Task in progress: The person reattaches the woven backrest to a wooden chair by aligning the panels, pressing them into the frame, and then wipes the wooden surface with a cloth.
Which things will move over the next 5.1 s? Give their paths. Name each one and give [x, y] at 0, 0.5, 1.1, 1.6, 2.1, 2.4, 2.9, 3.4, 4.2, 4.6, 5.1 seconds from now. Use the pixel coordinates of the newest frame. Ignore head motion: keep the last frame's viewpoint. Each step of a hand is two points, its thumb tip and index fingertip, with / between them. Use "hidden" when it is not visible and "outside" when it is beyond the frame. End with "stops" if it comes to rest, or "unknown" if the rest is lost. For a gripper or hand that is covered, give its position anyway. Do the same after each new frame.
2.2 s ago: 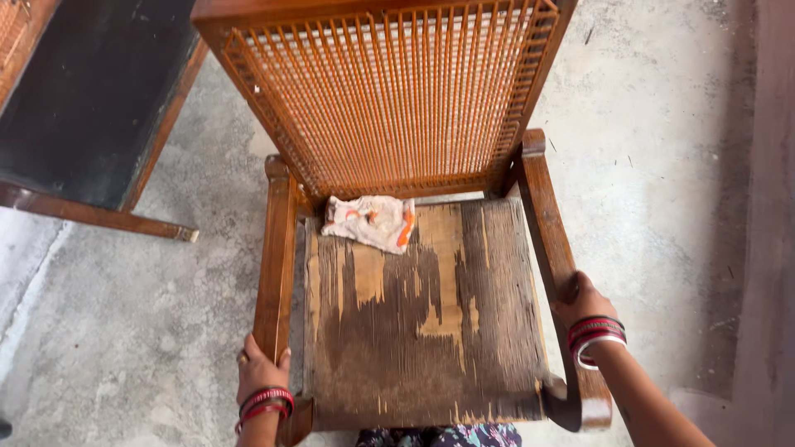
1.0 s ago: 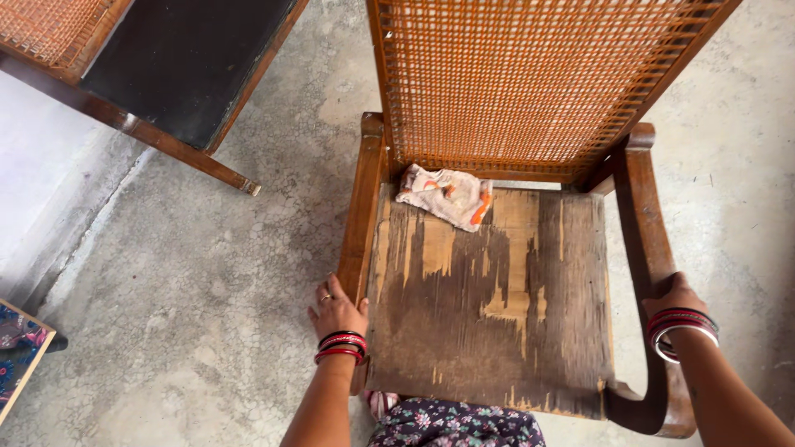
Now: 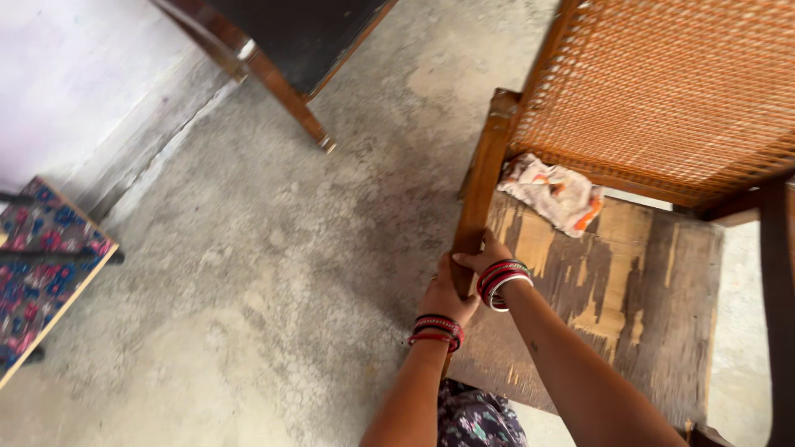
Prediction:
wooden armchair with woven cane backrest: [609, 211] [595, 209] [543, 182] [454, 158] [445, 158] [448, 180] stops
left hand: [476, 293]/[443, 249] [473, 281]/[436, 249] [448, 288]/[412, 264] [395, 302]/[357, 291] [379, 313]/[335, 303] [394, 314]/[348, 286] [441, 363]/[379, 307] [542, 420]/[461, 334] [425, 374]/[346, 279] [313, 282]/[240, 207] [206, 202]/[141, 129]
right hand: [456, 256]/[484, 228] [449, 248]/[477, 223] [424, 267]/[448, 233] [362, 294]/[380, 242] [366, 311]/[374, 267] [395, 314]/[393, 268] [507, 369]/[497, 291] outside/[649, 350] [495, 409]/[503, 306] [377, 318]/[350, 211] [275, 233]/[255, 127]

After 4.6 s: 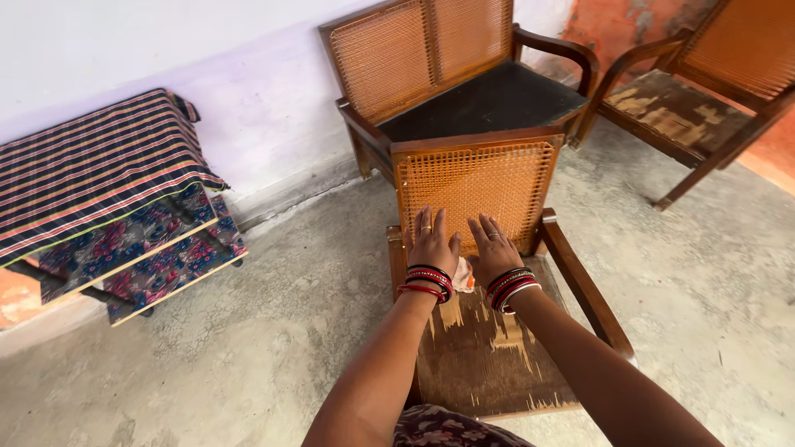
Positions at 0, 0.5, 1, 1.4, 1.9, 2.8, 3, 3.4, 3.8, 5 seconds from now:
wooden armchair with woven cane backrest: [477, 263] [477, 263] [477, 263] [477, 263] [477, 263] [498, 236] [494, 236] [483, 231] [436, 239] [418, 259]
left hand: [457, 236]/[440, 210] [425, 209]/[410, 185] [405, 188]/[401, 166] [411, 173]/[410, 151] [431, 149]/[433, 133] [446, 154]/[450, 149] [446, 158]/[449, 151] [429, 168]/[431, 149] [360, 201]/[362, 176] [385, 198]/[382, 211]
right hand: [471, 258]/[472, 219] [435, 228]/[441, 192] [414, 213]/[427, 181] [417, 198]/[431, 170] [435, 170]/[446, 148] [447, 156]/[452, 145] [451, 157]/[455, 148] [434, 168]/[439, 153] [364, 194]/[368, 182] [400, 204]/[407, 219]

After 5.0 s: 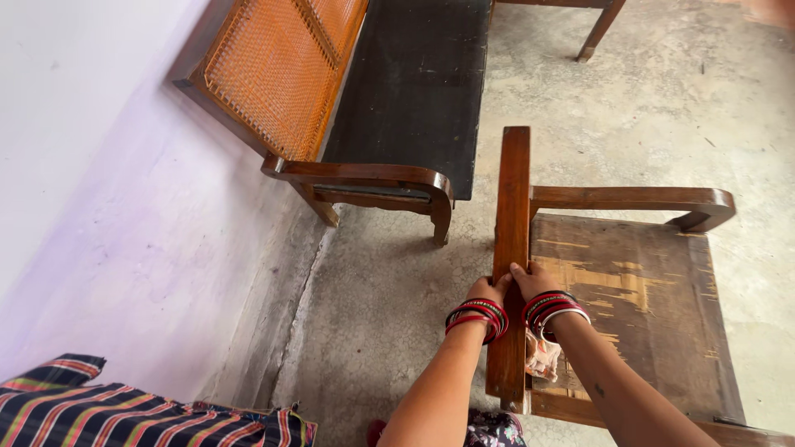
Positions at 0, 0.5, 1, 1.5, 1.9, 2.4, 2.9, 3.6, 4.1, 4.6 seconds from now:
wooden armchair with woven cane backrest: [547, 298] [502, 306] [467, 312] [427, 311] [420, 314] [398, 306] stops
left hand: [509, 275]/[498, 285] [436, 291]/[430, 305] [384, 306]/[378, 314] [329, 291]/[321, 306] [332, 294]/[315, 299] [315, 312]/[271, 293] [398, 308]/[354, 292] [398, 269]/[343, 251] [424, 280]/[368, 281] [432, 278]/[380, 284]
right hand: [514, 264]/[520, 271] [442, 286]/[459, 277] [389, 311]/[406, 292] [331, 300]/[338, 292] [335, 302]/[339, 289] [364, 298]/[367, 270] [413, 286]/[411, 252] [407, 258]/[383, 220] [432, 261]/[397, 231] [441, 260]/[406, 238]

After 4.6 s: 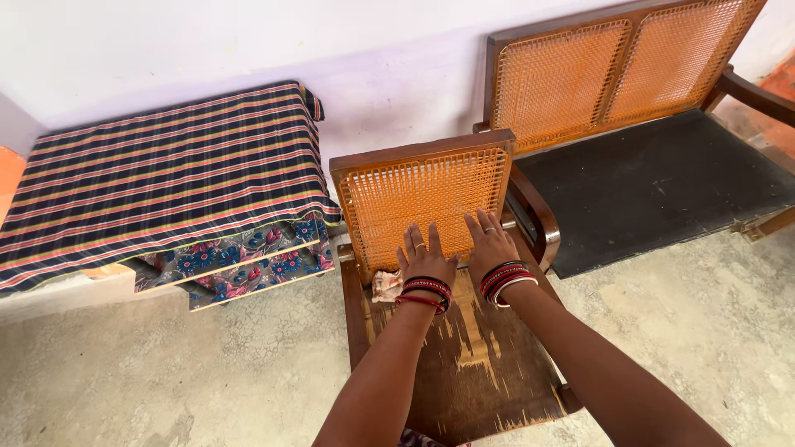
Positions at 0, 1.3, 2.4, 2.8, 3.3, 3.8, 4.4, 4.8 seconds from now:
wooden armchair with woven cane backrest: [437, 273] [437, 273] [448, 216] [450, 209] [454, 203] [446, 205] stops
left hand: [458, 254]/[429, 222] [450, 182]/[441, 149] [426, 141]/[425, 133] [422, 142]/[423, 133] [425, 146]/[426, 129] [448, 194]/[439, 158] [452, 358]/[454, 319] [449, 348]/[449, 315]
right hand: [474, 248]/[470, 212] [477, 180]/[470, 145] [466, 151]/[459, 125] [464, 151]/[456, 125] [467, 147]/[459, 121] [464, 183]/[463, 152] [482, 356]/[462, 323] [464, 347]/[457, 320]

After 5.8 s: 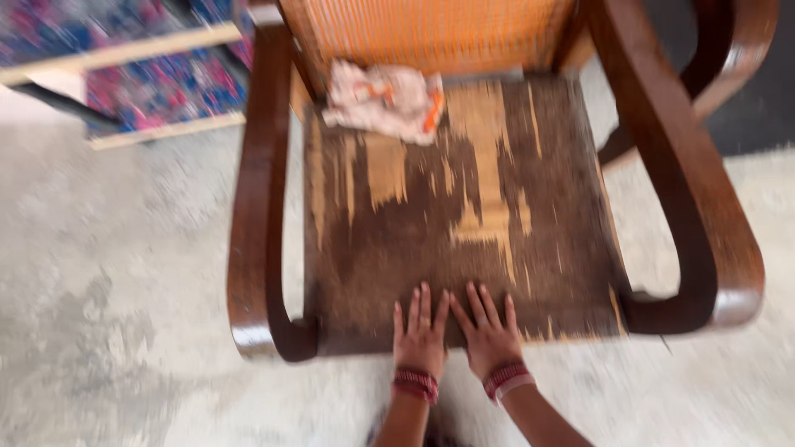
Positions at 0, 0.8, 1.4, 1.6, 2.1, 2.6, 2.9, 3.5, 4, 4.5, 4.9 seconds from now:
wooden armchair with woven cane backrest: [447, 112] [407, 124] [394, 94] [389, 72] [372, 53] [378, 60] [401, 49] [418, 51] [376, 74] [348, 45] [348, 45]
left hand: [443, 346]/[442, 290] [426, 298]/[416, 251] [422, 289]/[414, 238] [413, 272]/[406, 218] [400, 247]/[386, 183] [401, 247]/[390, 181] [399, 247]/[393, 182] [409, 232]/[406, 161] [382, 272]/[358, 208] [364, 294]/[347, 258] [366, 332]/[342, 286]
right hand: [467, 338]/[453, 293] [427, 305]/[425, 250] [432, 285]/[421, 246] [423, 269]/[414, 225] [404, 245]/[396, 193] [405, 243]/[399, 191] [408, 241]/[400, 191] [418, 225]/[411, 172] [397, 272]/[391, 217] [375, 297]/[369, 253] [367, 334]/[362, 278]

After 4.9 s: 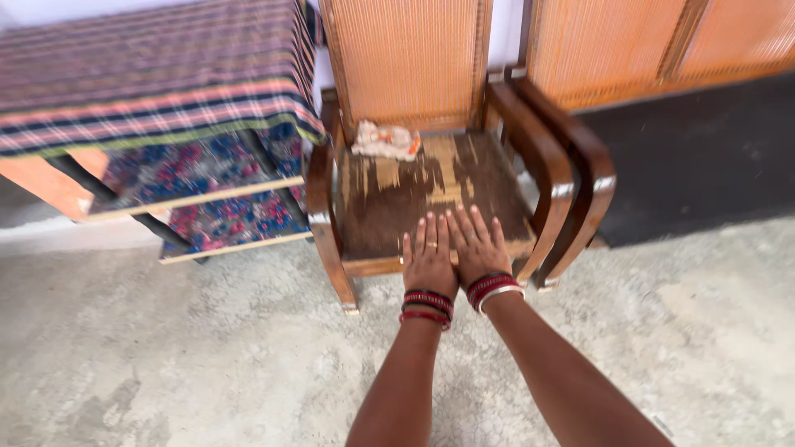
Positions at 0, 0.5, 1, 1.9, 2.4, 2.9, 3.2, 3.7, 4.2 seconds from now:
left hand: [449, 254]/[440, 217] [564, 234]/[543, 133] outside [692, 72]/outside outside outside outside outside outside
right hand: [449, 259]/[451, 214] [561, 236]/[564, 131] outside [709, 69]/outside outside outside outside outside outside

